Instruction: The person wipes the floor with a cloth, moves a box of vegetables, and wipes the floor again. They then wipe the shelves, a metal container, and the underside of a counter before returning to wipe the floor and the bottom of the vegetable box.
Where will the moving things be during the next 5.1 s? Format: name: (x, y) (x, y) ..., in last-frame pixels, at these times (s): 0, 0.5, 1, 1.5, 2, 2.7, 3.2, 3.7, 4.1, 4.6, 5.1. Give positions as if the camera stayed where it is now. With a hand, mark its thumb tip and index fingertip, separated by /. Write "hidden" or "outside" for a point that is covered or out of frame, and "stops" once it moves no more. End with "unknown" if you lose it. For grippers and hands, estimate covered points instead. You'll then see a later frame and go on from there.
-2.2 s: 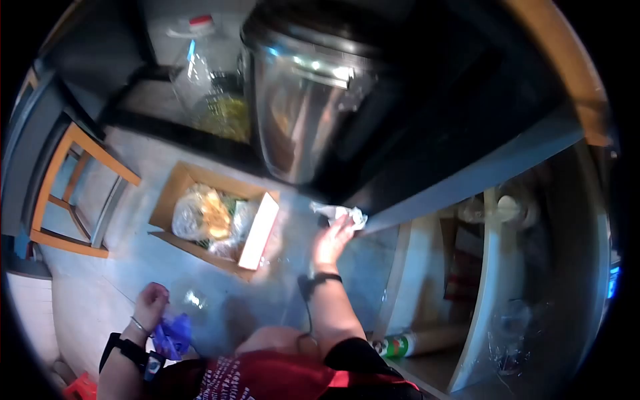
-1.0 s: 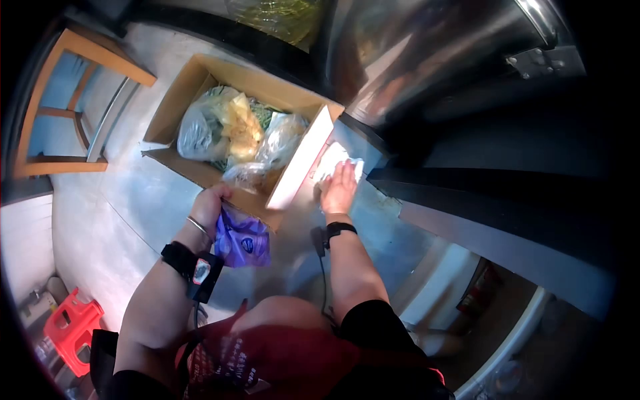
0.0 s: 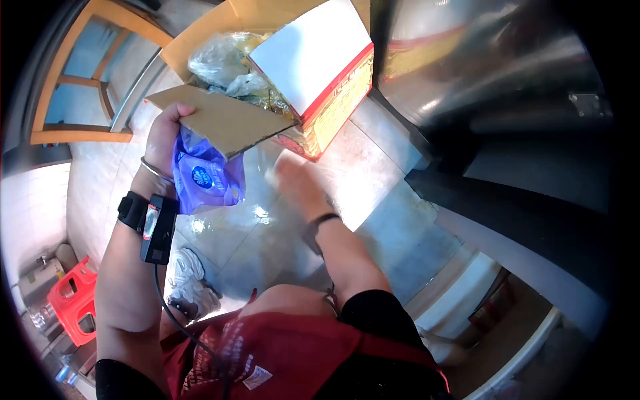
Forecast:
crumpled white wiping cloth: (284, 166) (268, 197) (253, 225) (241, 225) (228, 224) (214, 104) (175, 160) (193, 172) (221, 113) (281, 95) (251, 46)
purple tissue pack: (207, 173) (210, 162) (201, 132) (225, 140) (270, 215) (97, 317) (121, 322) (114, 307) (112, 299) (99, 283) (109, 280)
cardboard box of vegetable scraps: (275, 80) (267, 82) (276, 75) (268, 62) (267, 91) (272, 98) (272, 98) (272, 98) (285, 118) (344, 154) (313, 154)
left hand: (191, 102)/(214, 99) (187, 85)/(214, 89) (187, 67)/(216, 75) (193, 72)/(213, 79) (249, 144)/(262, 147) (88, 286)/(90, 281) (100, 302)/(104, 301) (94, 281)/(99, 281) (93, 272)/(97, 272) (83, 247)/(88, 247) (97, 258)/(101, 258)
right hand: (287, 175)/(284, 162) (345, 113)/(344, 107) (261, 232)/(255, 231) (279, 125)/(276, 110) (231, 229)/(221, 222) (209, 117)/(204, 99) (169, 165)/(165, 167) (183, 173)/(184, 162) (238, 101)/(223, 93) (265, 99)/(278, 85) (250, 62)/(245, 48)

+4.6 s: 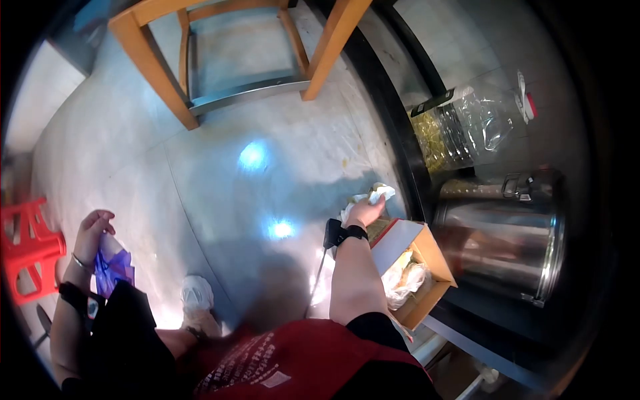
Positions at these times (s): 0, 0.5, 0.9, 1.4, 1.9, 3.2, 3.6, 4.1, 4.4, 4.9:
crumpled white wiping cloth: (372, 198) (366, 136) (315, 204) (287, 301) (311, 297) (311, 324) (367, 327) (332, 348) (401, 335) (382, 352)
purple tissue pack: (114, 268) (113, 259) (134, 275) (154, 300) (190, 334) (223, 347) (239, 356) (249, 363) (240, 360) (242, 361)
cardboard box of vegetable scraps: (408, 272) (391, 288) stops
left hand: (109, 211)/(113, 213) (104, 221)/(108, 224) (129, 231)/(134, 232) (157, 252)/(161, 251) (186, 281)/(188, 278) (240, 302)/(240, 298) (259, 316)/(259, 313) (272, 323)/(272, 321) (259, 320)/(260, 318) (260, 326)/(260, 322)
right hand: (365, 197)/(378, 193) (361, 151)/(363, 136) (319, 215)/(310, 204) (290, 303)/(291, 293) (330, 315)/(336, 309) (298, 332)/(307, 322) (356, 330)/(370, 325) (322, 347)/(340, 346) (395, 338)/(400, 332) (377, 359)/(379, 353)

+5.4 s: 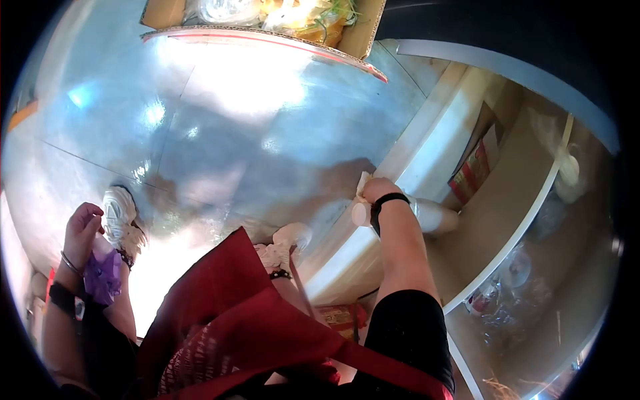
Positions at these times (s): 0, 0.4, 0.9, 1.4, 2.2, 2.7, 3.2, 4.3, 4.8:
crumpled white wiping cloth: (365, 186) (307, 206) (396, 167) (387, 141) (348, 201) (353, 207) (372, 163) (396, 108) (433, 60)
purple tissue pack: (103, 274) (102, 272) (105, 272) (104, 270) (103, 258) (102, 257) (65, 252) (583, 128) (582, 149)
stack of green and white paper cups: (418, 216) (418, 216) (433, 188) (453, 171) stops
left hand: (97, 217)/(99, 213) (100, 213)/(103, 209) (105, 212)/(109, 209) (103, 210)/(107, 208) (108, 197)/(111, 195) (113, 193)/(115, 189) (59, 187)/(59, 181) unknown
right hand: (368, 192)/(370, 189) (310, 214)/(309, 211) (402, 170)/(400, 160) (386, 152)/(385, 140) (342, 210)/(349, 200) (352, 217)/(353, 206) (359, 158)/(378, 163) (389, 123)/(398, 111) (423, 63)/(435, 55)

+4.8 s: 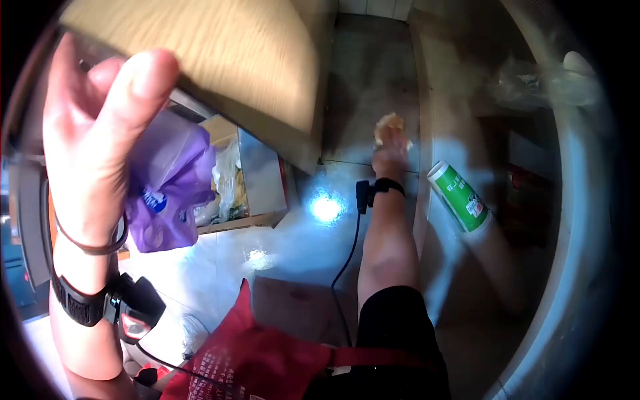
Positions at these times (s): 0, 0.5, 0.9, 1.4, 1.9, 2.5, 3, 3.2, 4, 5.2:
crumpled white wiping cloth: (392, 133) (337, 152) (321, 201) (210, 265) hidden (267, 180) hidden (106, 89) (163, 264) (198, 266)
purple tissue pack: (168, 185) (144, 197) (138, 247) (116, 339) (134, 334) (144, 348) (144, 341) (146, 340) (141, 347) (154, 340)
left hand: (155, 56)/(127, 63) (181, 80)/(125, 27) (139, 107)/(99, 52) (103, 302)/(90, 284) (125, 305)/(120, 298) (137, 323)/(133, 317) (142, 316)/(139, 310) (144, 317)/(141, 311) (140, 322)/(138, 315) (150, 312)/(154, 312)
right hand: (382, 145)/(387, 127) (334, 173)/(326, 153) (321, 213)/(311, 198) (239, 277)/(214, 274) unknown

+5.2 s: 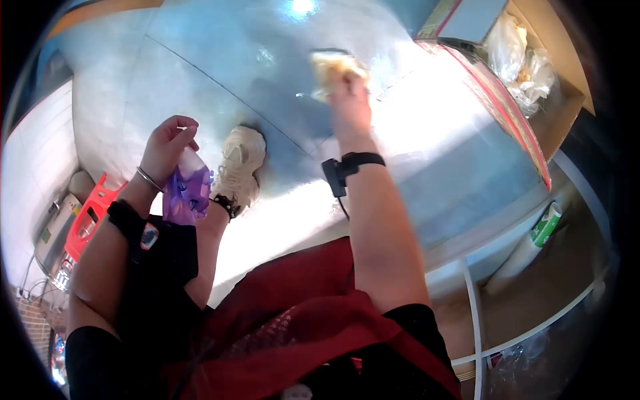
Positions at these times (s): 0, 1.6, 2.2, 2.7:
crumpled white wiping cloth: (337, 73) (322, 225) (374, 251) (385, 212)
purple tissue pack: (187, 190) (203, 202) (202, 194) (196, 192)
left hand: (194, 126)/(198, 124) (238, 147)/(238, 143) (243, 140)/(241, 138) (221, 130)/(221, 129)
right hand: (338, 89)/(344, 73) (321, 227)/(326, 225) (371, 246)/(377, 252) (392, 218)/(392, 211)

